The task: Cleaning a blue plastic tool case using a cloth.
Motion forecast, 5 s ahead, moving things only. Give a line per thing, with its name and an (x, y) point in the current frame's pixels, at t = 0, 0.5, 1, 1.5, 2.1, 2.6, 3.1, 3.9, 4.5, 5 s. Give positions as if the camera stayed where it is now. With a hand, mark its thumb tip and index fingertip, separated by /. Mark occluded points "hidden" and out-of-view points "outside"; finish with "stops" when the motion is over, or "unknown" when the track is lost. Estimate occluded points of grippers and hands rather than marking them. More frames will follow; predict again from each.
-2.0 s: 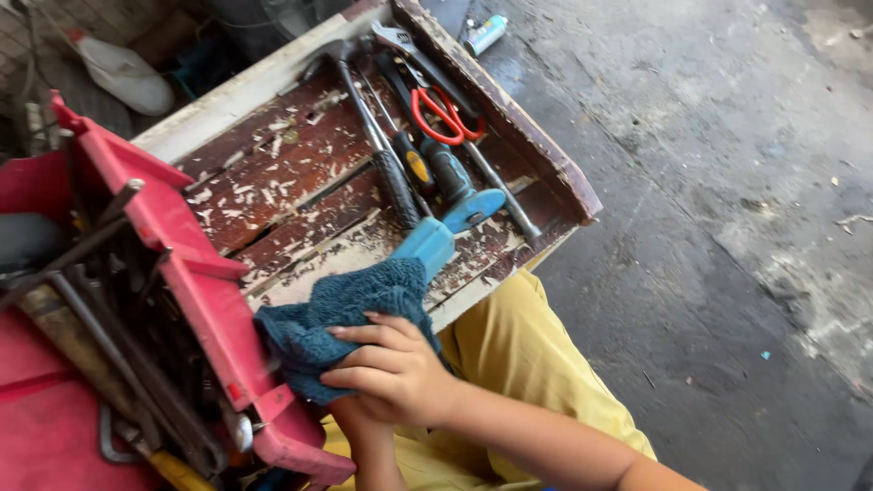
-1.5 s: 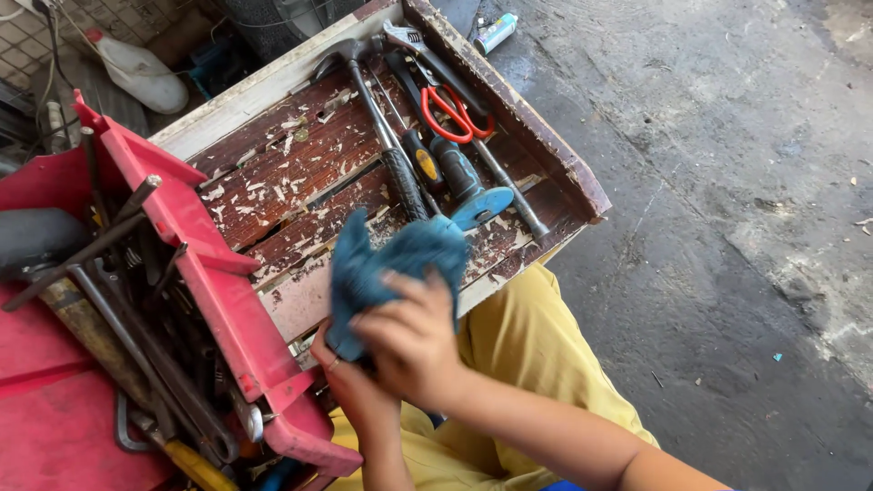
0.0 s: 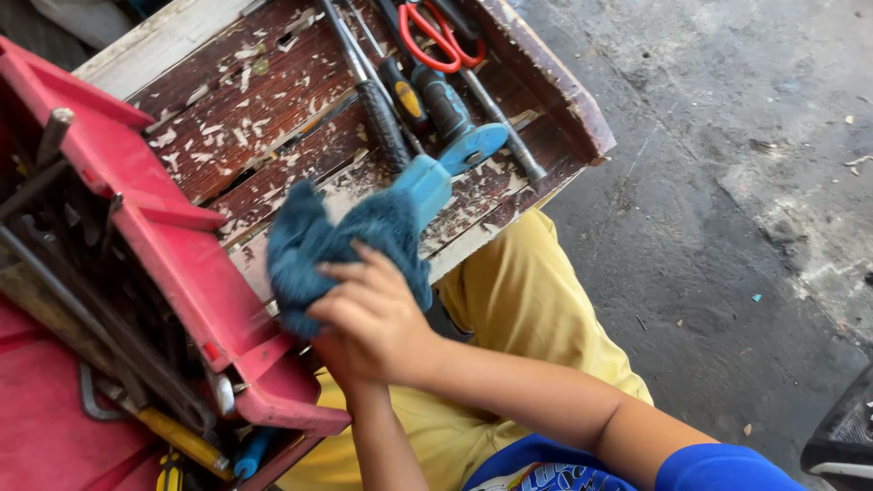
blue plastic tool case: (416, 198) (346, 269) (351, 278) (365, 288) (417, 235) (385, 255) (362, 271) (368, 265) (397, 238) (391, 240)
dark teal cloth: (341, 252) (349, 205) (348, 225) (397, 226) (359, 254) (459, 175) (408, 211) (455, 264) (470, 298) (462, 296)
left hand: (371, 287)/(299, 286) (369, 287)/(301, 285) (369, 288)/(302, 286) (365, 306)/(322, 298) (382, 288)/(316, 295) (402, 293)/(290, 293) (385, 295)/(276, 285) (399, 289)/(290, 274) (441, 269)/(369, 206) (437, 265)/(366, 206)
right hand: (325, 313)/(319, 306) (377, 209)/(367, 210) (389, 223)/(383, 215) (456, 243)/(442, 234) (321, 321)/(320, 304) (502, 170)/(500, 151) (419, 255)/(426, 195) (422, 241)/(413, 217) (459, 254)/(447, 236) (442, 241)/(425, 218)

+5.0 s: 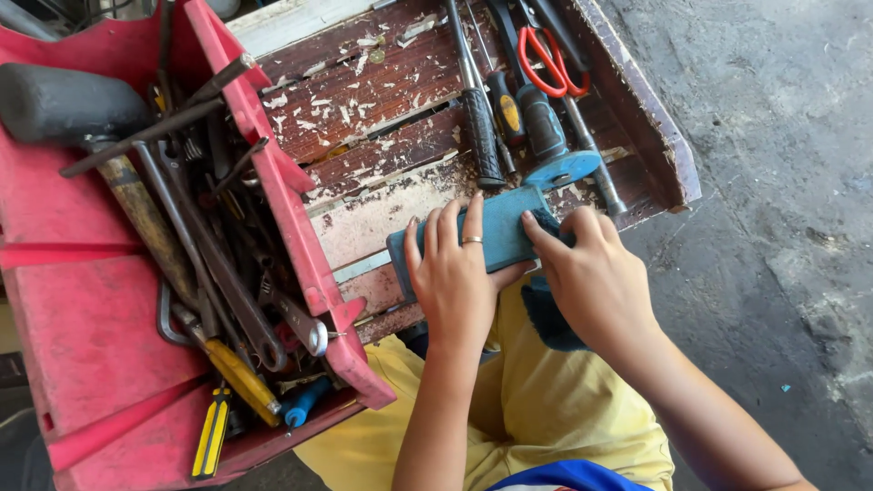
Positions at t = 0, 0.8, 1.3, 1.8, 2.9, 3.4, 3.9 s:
blue plastic tool case: (488, 237) (468, 246) stops
dark teal cloth: (548, 307) (549, 310) (547, 321) (554, 320) (558, 317) (563, 316) (556, 325)
left hand: (524, 271)/(475, 199) (499, 279)/(452, 207) (503, 276)/(450, 210) (504, 279)/(451, 212) (506, 272)/(453, 211) stops
right hand: (540, 249)/(527, 223) (527, 252)/(512, 234) (521, 253)/(509, 224) (525, 240)/(507, 212) (532, 213)/(521, 195) (505, 211)/(501, 195) (512, 220)/(507, 205)

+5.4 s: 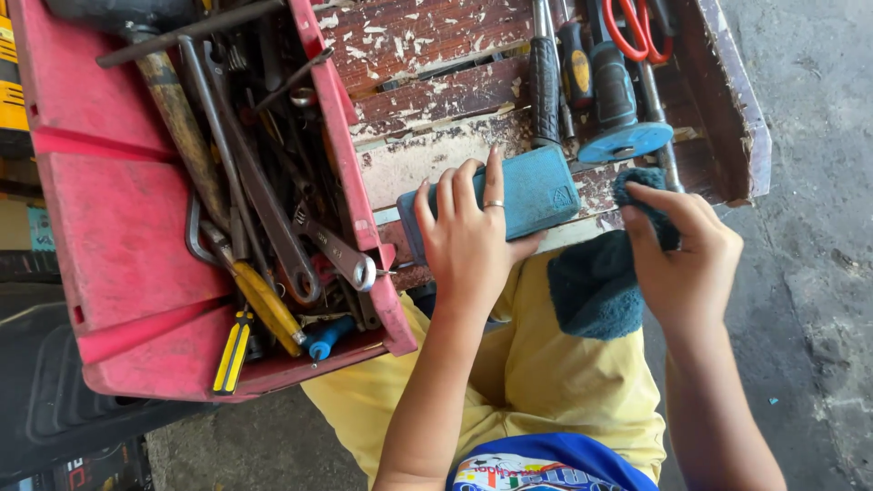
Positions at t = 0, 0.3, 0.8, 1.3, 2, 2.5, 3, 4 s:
blue plastic tool case: (507, 198) (513, 196) (522, 189) (519, 193) (510, 198) (506, 201) (512, 200) (490, 213)
dark teal cloth: (603, 273) (577, 298) (649, 282) (635, 285) (564, 291) (569, 285) (572, 289) (567, 295)
left hand: (550, 230)/(495, 151) (522, 226)/(493, 162) (537, 227)/(500, 156) (513, 200)/(496, 158) (523, 211)/(497, 158) (548, 240)/(497, 159) (534, 226)/(501, 160) unknown
right hand: (623, 213)/(621, 196) (541, 233)/(542, 221) (560, 220)/(564, 219) (527, 221)/(524, 232) (551, 224)/(545, 234) (573, 217)/(560, 223) (561, 210)/(558, 224) (518, 188)/(526, 188)

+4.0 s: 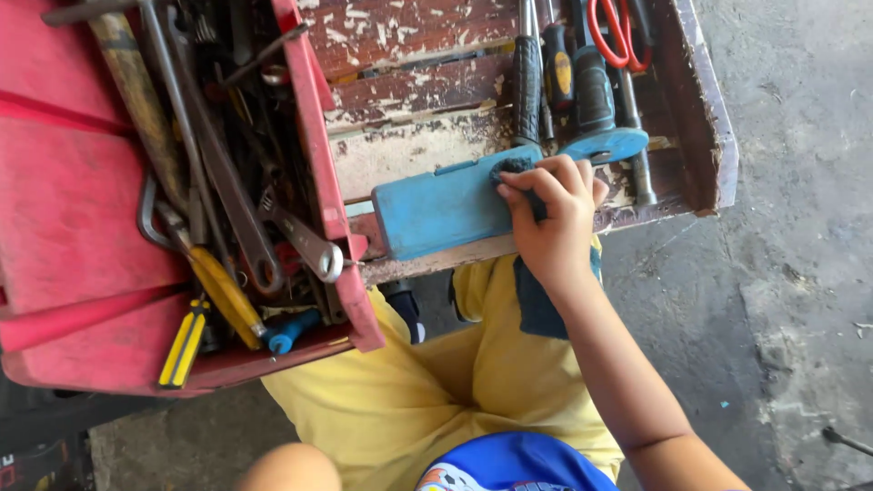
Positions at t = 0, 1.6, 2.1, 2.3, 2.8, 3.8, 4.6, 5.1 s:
blue plastic tool case: (453, 205) (453, 205) (453, 205) (469, 196) (456, 197) (442, 209) (447, 208) (449, 204)
dark teal cloth: (542, 293) (554, 283) (557, 281) (562, 292) (556, 291) (531, 302) (515, 280) (520, 275)
right hand: (497, 185)/(505, 185) (509, 174)/(510, 176) (569, 170)/(561, 151) (519, 203)/(530, 177) (524, 180)/(512, 148) (497, 192)/(495, 189) (500, 186)/(501, 189) (529, 192)/(517, 186)

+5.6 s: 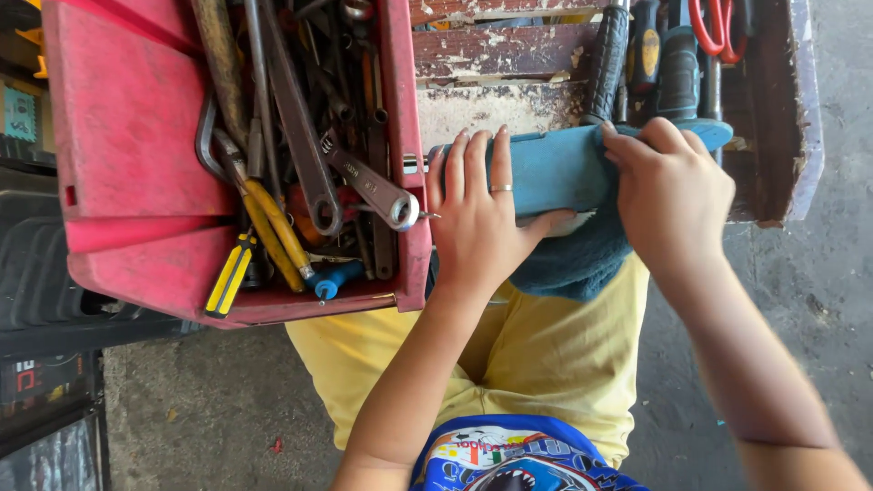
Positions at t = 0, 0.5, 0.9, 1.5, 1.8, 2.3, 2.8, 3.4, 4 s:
dark teal cloth: (576, 259) (562, 273) (568, 267) (564, 260) (576, 259) (618, 238) (614, 234) (570, 260) (564, 265)
right hand: (625, 150)/(602, 131) (585, 168)/(574, 165) (606, 175)/(577, 164) (582, 187)/(608, 156) (606, 160)/(616, 156) (691, 172)/(694, 175) (693, 189)/(701, 186) (623, 173)/(591, 171) (598, 188)/(564, 196)

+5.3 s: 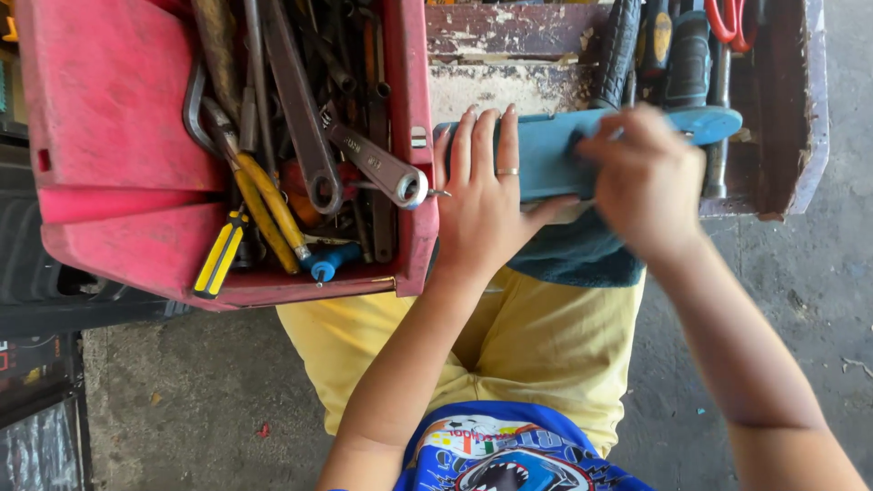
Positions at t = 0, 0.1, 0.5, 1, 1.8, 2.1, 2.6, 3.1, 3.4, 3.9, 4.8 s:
blue plastic tool case: (542, 157) (543, 157) (541, 154) (541, 166) (517, 162) (521, 160) (528, 158) (535, 154) (524, 154) (538, 158) (521, 160)
dark teal cloth: (580, 254) (578, 251) (573, 256) (613, 240) (588, 253) (571, 242) (554, 247) (537, 251) (543, 248) (608, 237) (530, 249)
left hand: (582, 196)/(509, 111) (582, 195)/(510, 111) (580, 195)/(510, 106) (562, 188)/(491, 121) (527, 204)/(452, 157) (526, 201)/(461, 169) (524, 199)/(455, 178) (522, 201)/(455, 180) (523, 199)/(459, 177) (529, 209)/(463, 183) (517, 207)/(465, 183)
right hand: (624, 157)/(578, 147) (633, 146)/(594, 135) (606, 165)/(563, 154) (648, 111)/(651, 106) (573, 152)/(553, 168) (593, 140)/(569, 153) (584, 175)/(555, 182) (550, 189)/(541, 204) (558, 160)/(545, 173) (671, 168)/(676, 162) (558, 175)/(541, 183)

